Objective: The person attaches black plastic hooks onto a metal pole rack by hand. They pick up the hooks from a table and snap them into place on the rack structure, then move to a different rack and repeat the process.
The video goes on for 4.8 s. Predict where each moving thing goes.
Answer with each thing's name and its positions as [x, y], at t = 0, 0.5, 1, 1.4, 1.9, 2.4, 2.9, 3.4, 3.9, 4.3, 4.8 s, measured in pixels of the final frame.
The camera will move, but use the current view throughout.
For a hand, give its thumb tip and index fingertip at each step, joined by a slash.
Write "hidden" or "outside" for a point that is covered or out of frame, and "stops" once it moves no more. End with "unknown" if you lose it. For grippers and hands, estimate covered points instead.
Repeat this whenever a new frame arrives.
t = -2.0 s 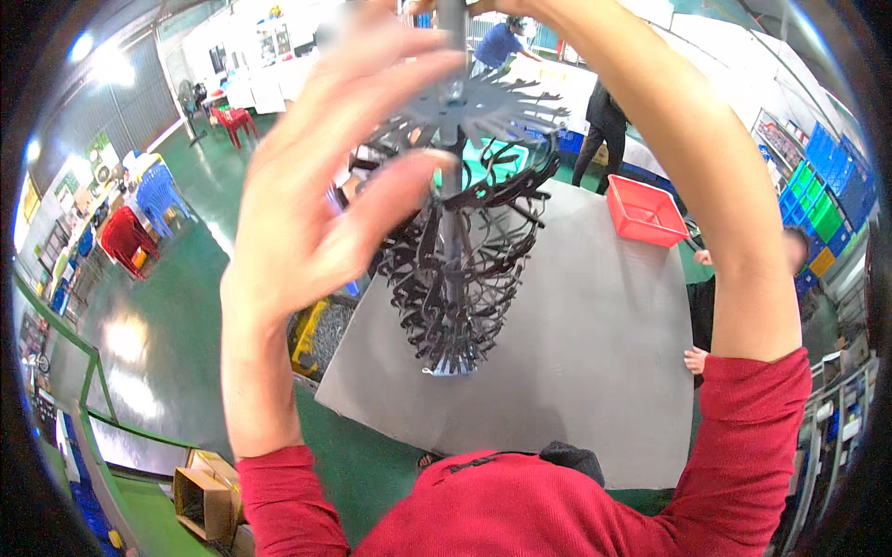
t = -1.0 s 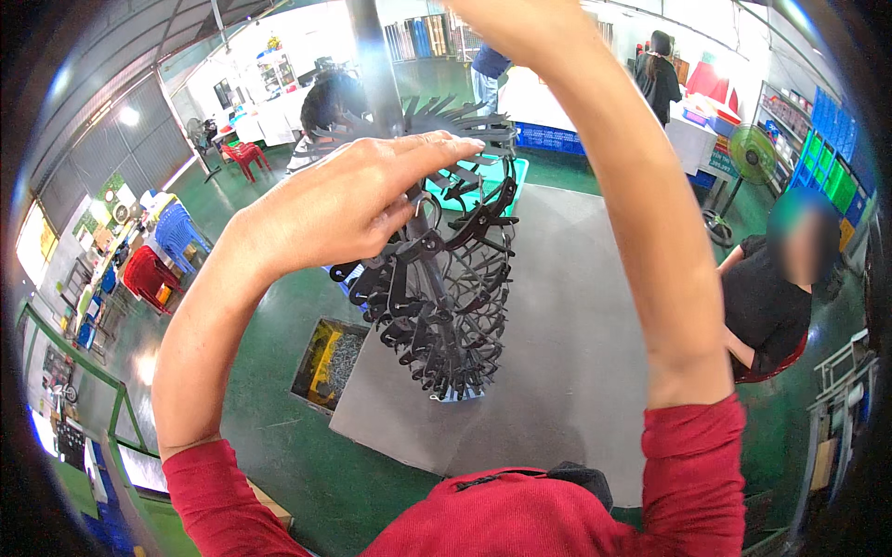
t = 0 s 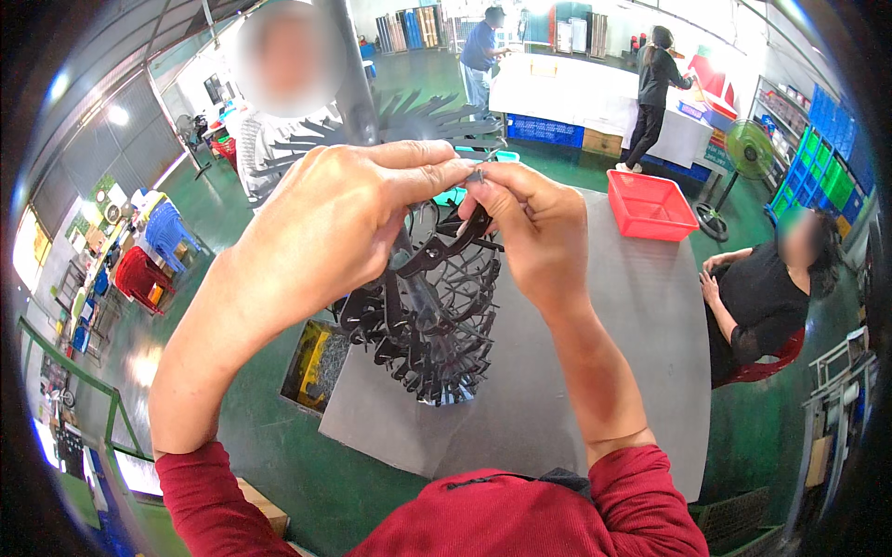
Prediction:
metal pole rack with spoked discs: [415, 285] [417, 277] [416, 263] [407, 271] [407, 291] [413, 293] [415, 296] [419, 295] [414, 267] [433, 276] [420, 268]
chain of black hooks: [474, 272] [519, 295] [603, 290] [589, 305] [589, 305] [589, 305] hidden hidden hidden hidden hidden
chain of black hooks: hidden hidden hidden hidden [462, 272] [467, 274] [467, 275] [469, 277] [468, 247] [482, 256] [473, 247]
left hand: [383, 208]/[464, 164] [376, 174]/[451, 136] [406, 155]/[452, 114] [389, 219]/[430, 107] [351, 225]/[449, 154] [361, 237]/[447, 179] [365, 226]/[453, 183] [373, 214]/[471, 170] [375, 200]/[455, 163] [387, 212]/[469, 170] [376, 206]/[459, 162]
right hand: [480, 184]/[467, 181] [558, 190]/[542, 187] [627, 205]/[623, 204] [580, 222]/[582, 201] [457, 202]/[441, 187] [459, 197]/[445, 186] [471, 199]/[459, 187] [483, 189]/[473, 175] [471, 180]/[466, 172] [484, 187]/[475, 178] [486, 176]/[480, 167]

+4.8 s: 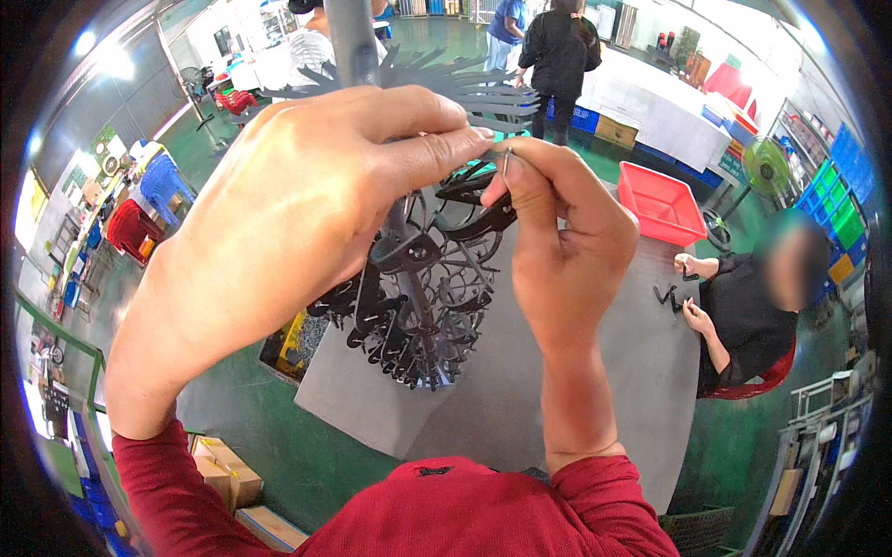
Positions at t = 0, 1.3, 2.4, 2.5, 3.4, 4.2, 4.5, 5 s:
metal pole rack with spoked discs: [407, 278] [396, 240] [374, 277] [376, 279] [382, 278] [354, 238] [362, 230] [323, 279]
chain of black hooks: [481, 251] [566, 270] hidden hidden hidden hidden hidden hidden
chain of black hooks: hidden hidden [442, 256] [444, 256] [462, 259] [506, 241] [507, 244] hidden
left hand: [355, 186]/[478, 137] [376, 119]/[452, 69] [343, 188]/[451, 128] [346, 188]/[447, 139] [340, 182]/[446, 137] [286, 127]/[350, 77] [327, 125]/[400, 71] [295, 232]/[397, 81]
right hand: [511, 159]/[504, 147] [565, 222]/[567, 211] [460, 171]/[441, 161] [460, 173]/[442, 163] [468, 164]/[455, 159] [537, 193]/[535, 195] [549, 238]/[549, 229] [427, 174]/[411, 147]

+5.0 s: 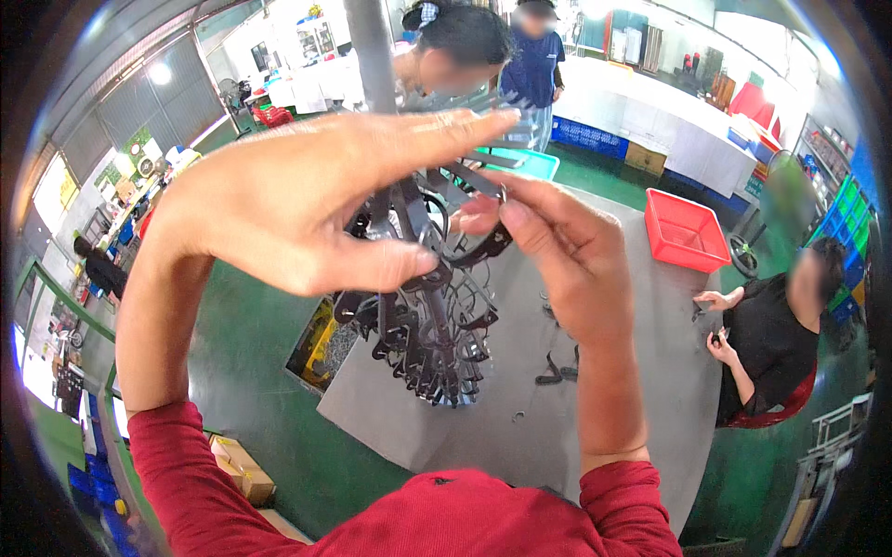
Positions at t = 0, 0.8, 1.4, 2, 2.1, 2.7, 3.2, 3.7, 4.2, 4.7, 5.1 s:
metal pole rack with spoked discs: [425, 299] [441, 306] [420, 270] [409, 258] [403, 260] [383, 292] [377, 292] [386, 291] [388, 292] [395, 287] [368, 271]
chain of black hooks: [481, 278] [502, 288] [520, 290] [546, 276] [543, 281] hidden hidden hidden hidden hidden hidden
chain of black hooks: hidden hidden hidden hidden hidden [437, 286] [444, 281] [450, 284] [456, 285] [527, 294] [551, 319]
left hand: [397, 253]/[498, 122] [414, 225]/[510, 192] [388, 179]/[487, 148] [385, 159]/[456, 119] [392, 161]/[460, 120] [366, 228]/[450, 114] [352, 201]/[450, 152] [349, 211]/[440, 179] [360, 211]/[450, 176] [349, 181]/[426, 143] [352, 179]/[406, 131]
right hand: [515, 207]/[497, 180] [524, 218]/[512, 206] [568, 187]/[554, 191] [579, 247]/[579, 244] [579, 258]/[580, 249] [449, 204]/[436, 187] [462, 203]/[447, 198] [465, 204]/[451, 201] [483, 202]/[471, 196] [581, 187]/[569, 185] [581, 270]/[580, 263]

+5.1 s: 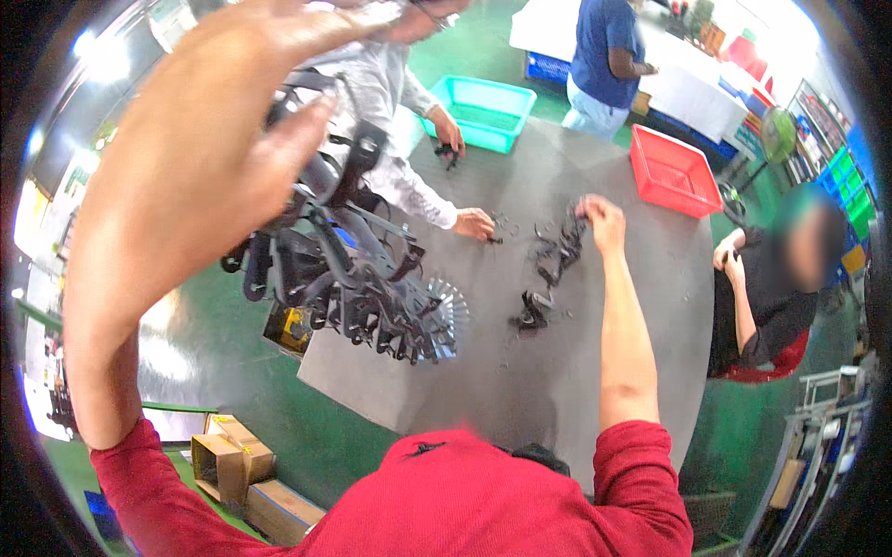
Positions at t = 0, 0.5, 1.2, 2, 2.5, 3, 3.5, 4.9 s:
metal pole rack with spoked discs: [341, 237] [330, 269] [273, 344] [344, 303] [323, 251] [272, 296] [283, 367] [389, 237]
chain of black hooks: hidden [366, 267] [302, 361] [518, 309] [551, 297] hidden hidden hidden
chain of black hooks: hidden hidden hidden hidden hidden [378, 275] [399, 328] [609, 288]
left hand: [305, 93]/[393, 13] [291, 144]/[402, 3] [235, 221]/[311, 141] [261, 152]/[388, 74] [309, 90]/[417, 14] [212, 211]/[345, 16] [236, 252]/[384, 154] [325, 73]/[352, 14]
right hand: [587, 207]/[585, 199] [430, 130]/[413, 94] [378, 171]/[357, 163] [582, 116]/[560, 116] [564, 209]/[562, 197] [399, 146]/[378, 103] [425, 205]/[404, 174] [635, 265]/[635, 261]

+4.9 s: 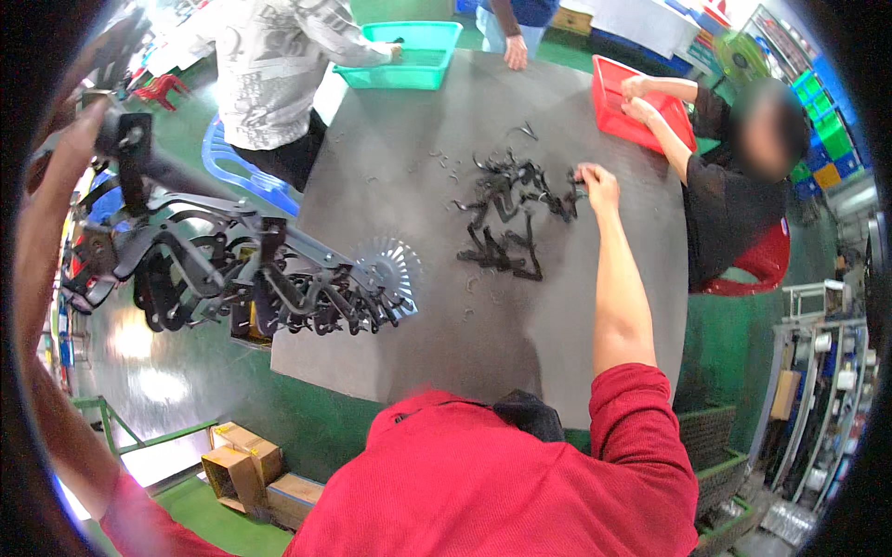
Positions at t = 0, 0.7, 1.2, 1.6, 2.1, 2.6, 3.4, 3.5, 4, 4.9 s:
metal pole rack with spoked discs: [237, 230] [117, 408] [135, 415] [159, 446] [144, 343] [137, 253] [129, 455] [105, 488] [111, 442] [141, 330]
chain of black hooks: hidden [219, 302] [229, 349] [235, 371] [373, 187] [448, 210] hidden hidden hidden hidden
chain of black hooks: hidden hidden hidden hidden hidden hidden [182, 387] [189, 375] [175, 387] [558, 213]
right hand: [573, 165]/[571, 160] [154, 88]/[156, 55] [116, 130]/[110, 128] [78, 114]/[105, 96] outside/[341, 2] [427, 145]/[424, 145] [65, 180]/[83, 137] [85, 155]/[96, 132] [69, 136]/[79, 137] [600, 143]/[587, 135]

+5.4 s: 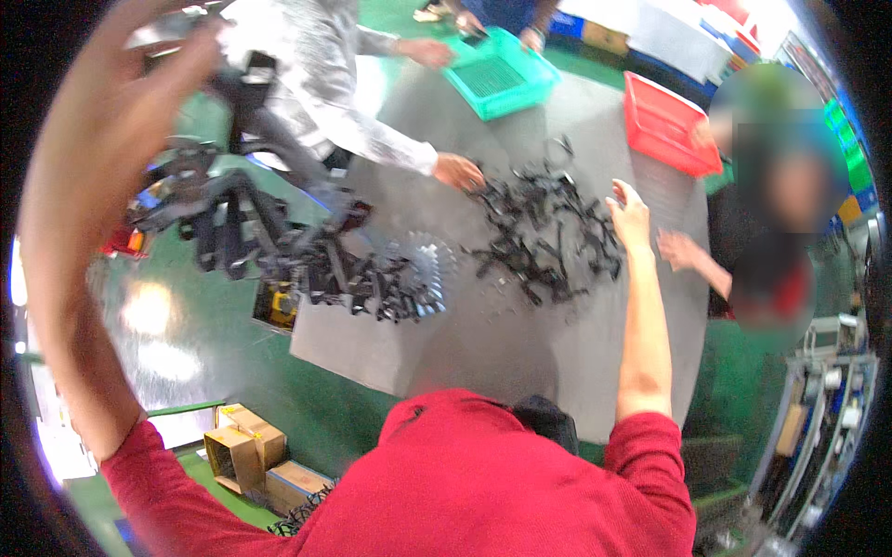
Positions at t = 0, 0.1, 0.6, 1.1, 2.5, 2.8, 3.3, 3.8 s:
metal pole rack with spoked discs: [286, 195] [288, 196] [252, 217] [202, 218] [299, 177] [239, 183] [245, 250] [218, 263]
chain of black hooks: hidden hidden [266, 212] [149, 258] [581, 209] [578, 217] stops
left hand: [200, 21]/outside [220, 18]/outside [247, 15]/outside [149, 100]/outside [162, 93]/[198, 20] [177, 93]/[227, 3] [220, 79]/outside [161, 185]/[223, 23]
right hand: [608, 199]/[614, 180] [597, 173]/[604, 151] [298, 14]/[286, 8] outside [606, 163]/[603, 161] [590, 161]/[596, 150] [264, 79]/[259, 68] [284, 79]/[274, 81]

